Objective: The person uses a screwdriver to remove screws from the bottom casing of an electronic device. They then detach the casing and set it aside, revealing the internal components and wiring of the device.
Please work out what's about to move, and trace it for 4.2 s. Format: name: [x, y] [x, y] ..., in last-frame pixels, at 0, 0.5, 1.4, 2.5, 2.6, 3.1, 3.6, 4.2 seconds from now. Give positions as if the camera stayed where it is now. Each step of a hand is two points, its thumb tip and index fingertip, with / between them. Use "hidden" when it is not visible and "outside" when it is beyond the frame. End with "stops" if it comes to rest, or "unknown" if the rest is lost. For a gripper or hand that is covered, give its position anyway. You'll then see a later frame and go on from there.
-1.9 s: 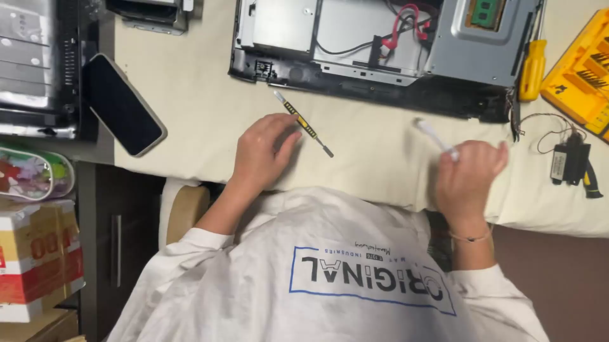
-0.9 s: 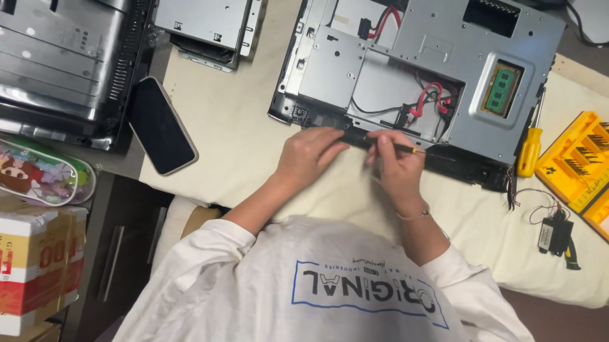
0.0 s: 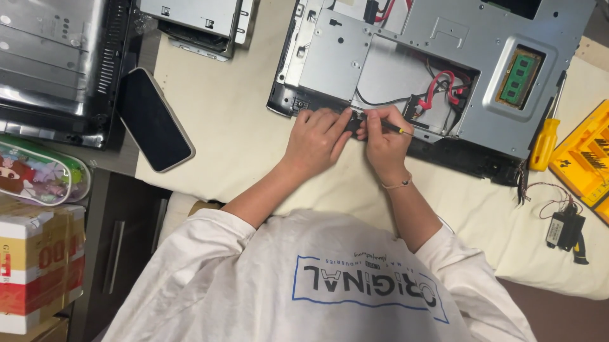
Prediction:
yellow and black metal pry tool: [396, 128] [411, 130] [333, 116] [326, 120] [327, 120] [322, 122] [342, 175] [348, 163]
left hand: [351, 133]/[349, 114] [353, 132]/[353, 110] [310, 112]/[298, 89] [303, 114]/[288, 89] [313, 121]/[274, 72] [311, 120]/[274, 74] [317, 123]/[280, 72] [385, 150]/[384, 89]
right hand: [373, 110]/[365, 114] [391, 110]/[381, 113] [317, 94]/[319, 103] [312, 101]/[316, 106] [314, 104]/[319, 112] [310, 107]/[318, 118] [344, 159]/[336, 154] [479, 146]/[539, 173]

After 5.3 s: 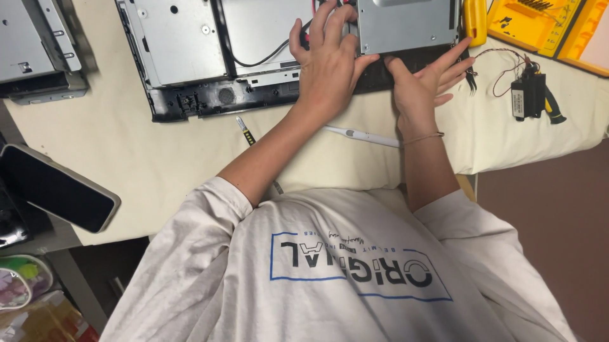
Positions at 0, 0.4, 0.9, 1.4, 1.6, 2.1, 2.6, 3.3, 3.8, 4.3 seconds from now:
opened computer chassis with metal plate and black frame: [290, 33] [290, 32] [301, 43] [299, 53] [297, 53] [298, 53] [305, 46] [307, 44] [307, 50] [313, 53]
left hand: [378, 56]/[348, 58] [378, 53]/[349, 57] [380, 53]/[349, 55] [378, 54]/[349, 51] [379, 55]/[349, 52] [378, 53]/[349, 52] [383, 51]/[352, 55] [387, 49]/[358, 48] [389, 52]/[359, 52] [389, 49]/[359, 54]
right hand: [393, 62]/[471, 42] [386, 63]/[469, 48] [426, 71]/[439, 51] [413, 78]/[434, 56] [413, 81]/[433, 56] [412, 84]/[434, 55] [467, 77]/[459, 80] [441, 49]/[452, 48] [439, 53]/[451, 47] [445, 47]/[454, 42]

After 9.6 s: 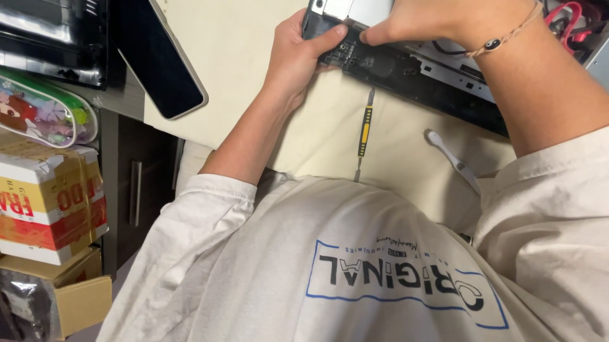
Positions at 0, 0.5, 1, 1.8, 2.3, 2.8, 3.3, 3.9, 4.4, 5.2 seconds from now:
opened computer chassis with metal plate and black frame: [466, 43] [465, 46] [476, 40] [477, 55] [478, 50] [477, 47] [491, 45] [484, 46] stops
left hand: [345, 27]/[337, 25] [342, 28]/[332, 26] [349, 25]/[339, 24] [349, 21]/[336, 32] [349, 20]/[336, 31] [354, 53]/[319, 29] [425, 99]/[417, 51] [399, 114]/[409, 60] [394, 109]/[395, 70] [385, 109]/[410, 61]

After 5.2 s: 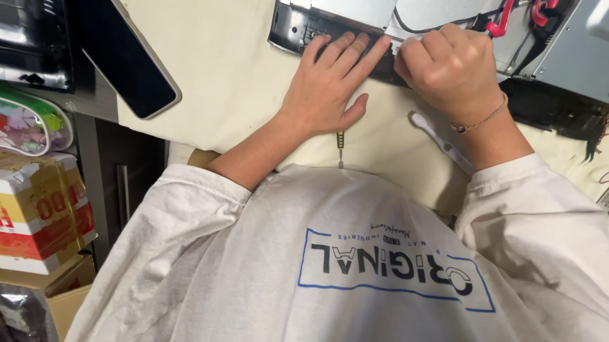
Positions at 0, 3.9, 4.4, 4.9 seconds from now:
opened computer chassis with metal plate and black frame: [457, 21] [426, 32] [422, 32] outside
left hand: [364, 94]/[384, 40] [314, 25]/[309, 28] [313, 34]/[312, 34] [303, 51]/[300, 43]

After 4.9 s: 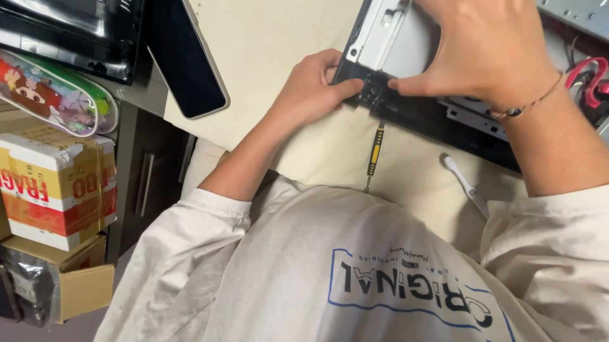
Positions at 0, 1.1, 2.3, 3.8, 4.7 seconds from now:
opened computer chassis with metal plate and black frame: [504, 48] outside outside [556, 27] [491, 93]
yellow and black metal pry tool: [375, 152] [375, 152] [388, 150] hidden hidden
white toothbrush: [473, 193] [495, 225] outside stops
left hand: [358, 81]/[355, 72] [351, 18]/[340, 20] [384, 163]/[370, 167] outside outside

